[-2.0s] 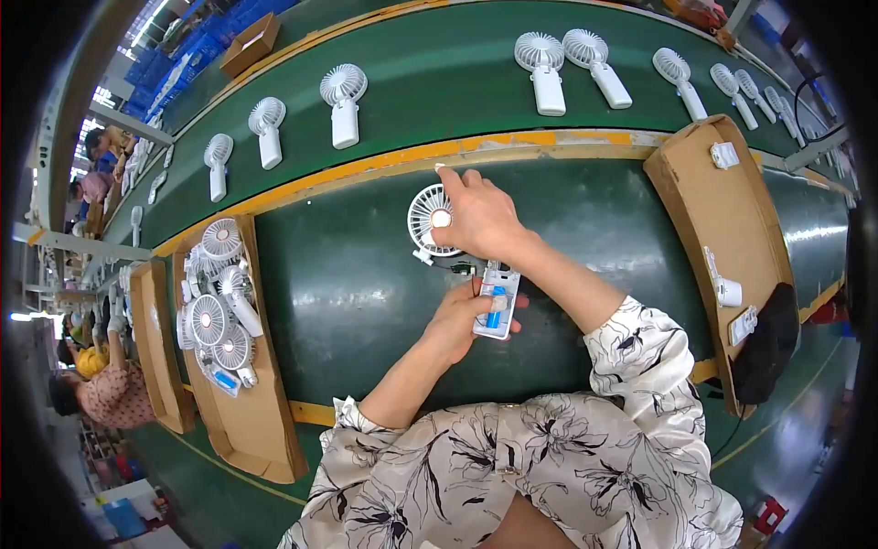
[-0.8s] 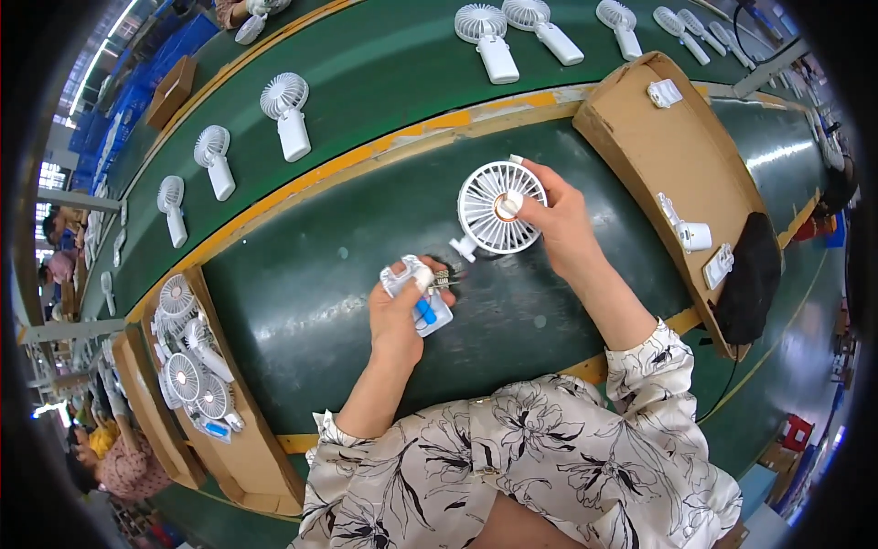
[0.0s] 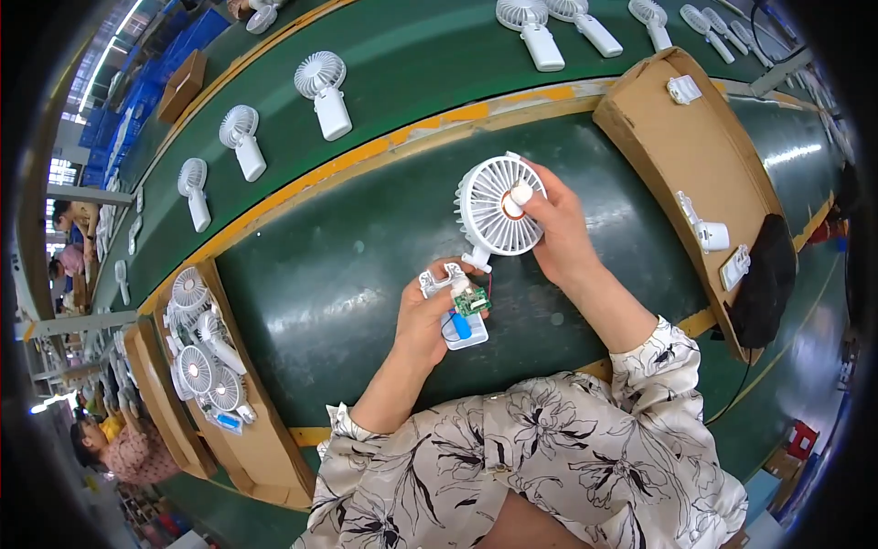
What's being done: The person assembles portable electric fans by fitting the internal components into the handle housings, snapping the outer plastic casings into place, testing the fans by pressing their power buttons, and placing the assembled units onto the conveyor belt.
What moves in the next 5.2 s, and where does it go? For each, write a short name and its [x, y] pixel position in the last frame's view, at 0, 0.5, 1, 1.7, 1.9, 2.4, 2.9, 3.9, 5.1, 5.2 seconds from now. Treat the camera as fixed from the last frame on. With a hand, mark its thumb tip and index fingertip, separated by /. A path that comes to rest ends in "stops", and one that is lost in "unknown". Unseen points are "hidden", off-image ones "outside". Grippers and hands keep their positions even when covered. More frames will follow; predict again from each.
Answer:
white handheld fan with blue battery: [491, 231] [474, 251] [476, 249] [426, 236] [439, 238] [438, 240] [441, 236] [457, 242] stops
left hand: [460, 288]/[467, 265] [476, 294]/[484, 272] [472, 296]/[487, 270] [434, 251]/[453, 249] [437, 258]/[453, 253] [431, 253]/[449, 253] [425, 255]/[449, 244] [445, 255]/[471, 247] [453, 255]/[475, 254] [453, 255]/[475, 255]
right hand: [517, 189]/[508, 160] [482, 207]/[472, 177] [482, 212]/[464, 175] [486, 281]/[482, 260] [483, 282]/[482, 270] [468, 293]/[471, 278] [471, 300]/[477, 285] [501, 261]/[487, 258] [499, 266]/[483, 261] [498, 268]/[486, 262]

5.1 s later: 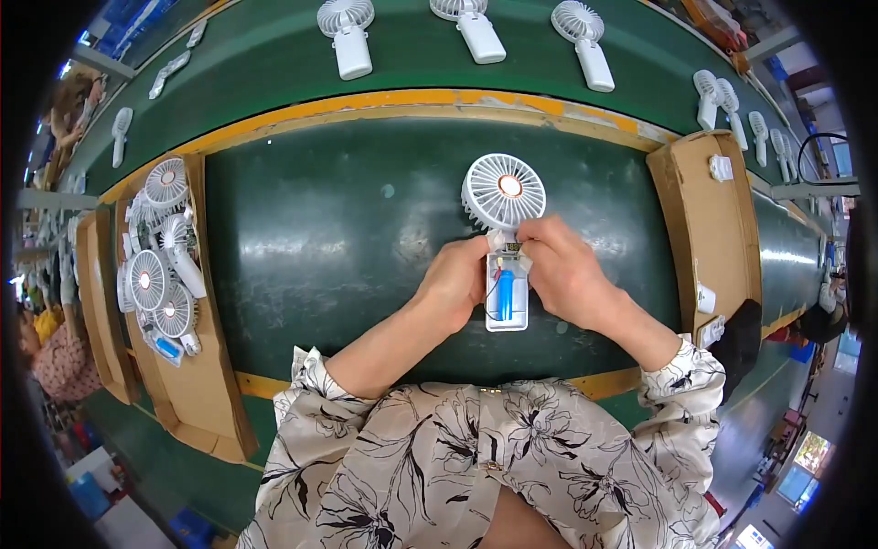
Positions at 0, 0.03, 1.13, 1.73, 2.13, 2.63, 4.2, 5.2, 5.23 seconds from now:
white handheld fan with blue battery: [503, 226] [504, 227] [502, 233] [501, 233] [478, 202] [467, 190] [495, 225] [477, 225] [476, 227]
white plastic handle shell: [712, 331] [712, 331] [712, 331] [712, 331] [712, 331] [712, 331] [712, 331] [692, 189] [692, 189]
left hand: [494, 234]/[513, 241] [493, 234]/[513, 242] [504, 264]/[510, 260] [500, 252]/[506, 253] [496, 224]/[503, 220] [491, 214]/[496, 194] [492, 252]/[500, 245] [478, 253]/[487, 250] [479, 253]/[489, 249]
right hand: [539, 261]/[529, 251] [537, 263]/[530, 253] [525, 280]/[524, 265] [527, 271]/[530, 267] [516, 266]/[531, 229] [508, 267]/[533, 222] [574, 313]/[581, 280] [681, 213]/[685, 198] [680, 213]/[686, 199]

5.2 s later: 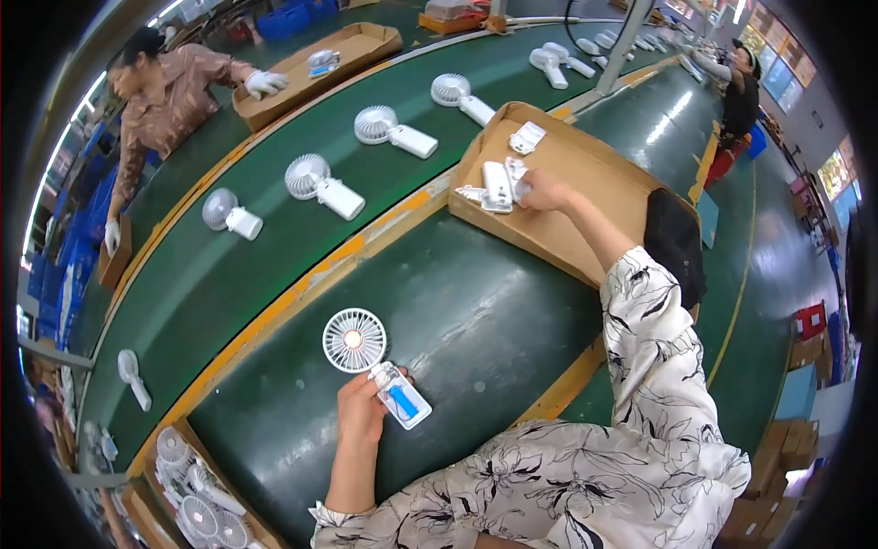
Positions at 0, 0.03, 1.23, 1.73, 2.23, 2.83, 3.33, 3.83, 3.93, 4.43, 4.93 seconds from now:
white handheld fan with blue battery: [369, 360] [369, 361] [342, 383] [316, 397] [296, 401] [307, 397] [322, 390] [333, 383] [337, 381] [344, 377] [355, 370]
white plastic handle cover: [495, 183] [495, 183] [414, 355] [401, 377] [376, 409] [381, 407] [385, 405] [390, 402] [392, 402] [388, 396] [400, 392]
left hand: [382, 377]/[391, 369] [383, 377]/[392, 367] [396, 384]/[406, 373] [399, 385]/[410, 377] [366, 383]/[396, 371] [393, 379]/[409, 375] [390, 382]/[402, 373] [393, 382]/[404, 370] [395, 382]/[405, 366] [408, 389]/[404, 366] [408, 385]/[403, 362]
right hand: [525, 203]/[523, 187] [525, 204]/[524, 187] [462, 367]/[445, 330] [455, 386]/[438, 346] [437, 417]/[417, 383] [435, 419]/[417, 384] [434, 424]/[444, 391] [426, 413]/[434, 402] [420, 410]/[420, 396] [417, 407]/[410, 389] [415, 404]/[408, 388]

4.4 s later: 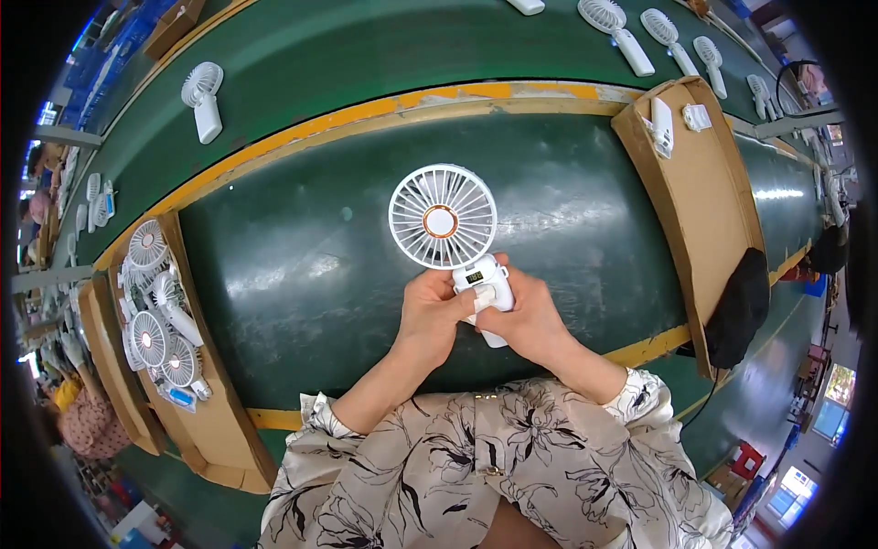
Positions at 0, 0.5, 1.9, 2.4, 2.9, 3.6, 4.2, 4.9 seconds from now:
white handheld fan with blue battery: [457, 251] [467, 246] [207, 100] stops
white handheld fan with blue battery: [147, 244] [147, 244] [147, 244] [159, 235] [81, 295] [266, 240] [513, 192] [508, 193]
white plastic handle cover: [487, 298] [499, 298] [226, 125] stops
left hand: [484, 289]/[489, 259] [480, 282]/[481, 251] [299, 131]/[254, 105] [176, 257]/[143, 225] [94, 289]/[82, 286] [266, 250]/[240, 207] [473, 259]/[457, 204] [431, 249]/[414, 211]
right hand: [475, 312]/[475, 285] [473, 306]/[473, 283] [512, 166]/[509, 144] [512, 146]/[506, 127] [505, 137]/[497, 119] [486, 152]/[473, 137] [549, 192]/[551, 162] [546, 198]/[554, 159]

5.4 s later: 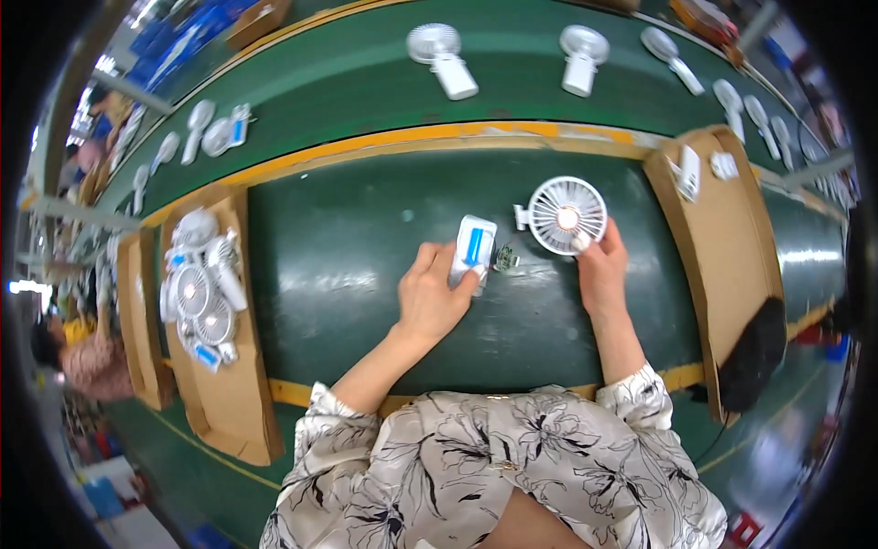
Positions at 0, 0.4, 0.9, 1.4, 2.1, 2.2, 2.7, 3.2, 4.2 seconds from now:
white handheld fan with blue battery: [539, 224] [568, 233] [569, 226] [532, 277] [515, 248] [545, 249] [521, 247] [473, 238] [476, 236]
left hand: [470, 278]/[459, 257] [515, 295]/[524, 252] [527, 289]/[533, 282] [503, 272]/[514, 260] [505, 278]/[520, 266] [525, 276]/[534, 271] [514, 274]/[522, 276] [485, 252]/[494, 261] [485, 253]/[498, 259]
right hand: [577, 233]/[585, 206] [602, 231]/[608, 204] [629, 212]/[611, 190] [580, 260]/[567, 231] [561, 226]/[556, 199] [577, 225]/[571, 203] [556, 215]/[552, 196] [509, 277]/[503, 261] [517, 271]/[516, 257]

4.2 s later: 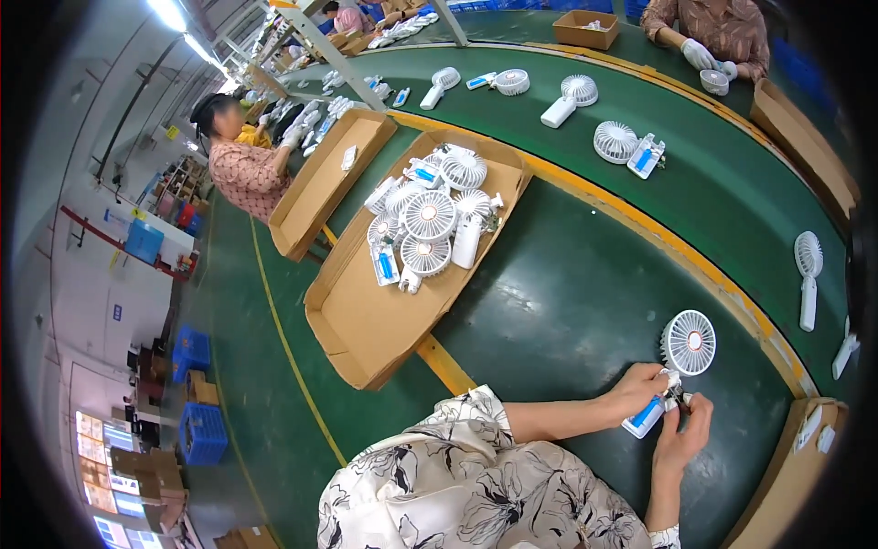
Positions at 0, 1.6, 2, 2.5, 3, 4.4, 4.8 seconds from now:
white handheld fan with blue battery: [679, 364] [671, 364] [681, 382] [685, 384] [684, 384] stops
left hand: [668, 378]/[671, 389] [664, 378]/[672, 384] [671, 388]/[678, 395] [669, 382]/[675, 393] [671, 382]/[679, 392] [664, 407]/[666, 411] [666, 402]/[666, 407]
right hand: [678, 409]/[688, 400] [666, 416]/[672, 414] [672, 430]/[678, 429] [686, 421]/[693, 412] [690, 414]/[692, 406] [668, 426]/[679, 412] [677, 419]/[681, 413]

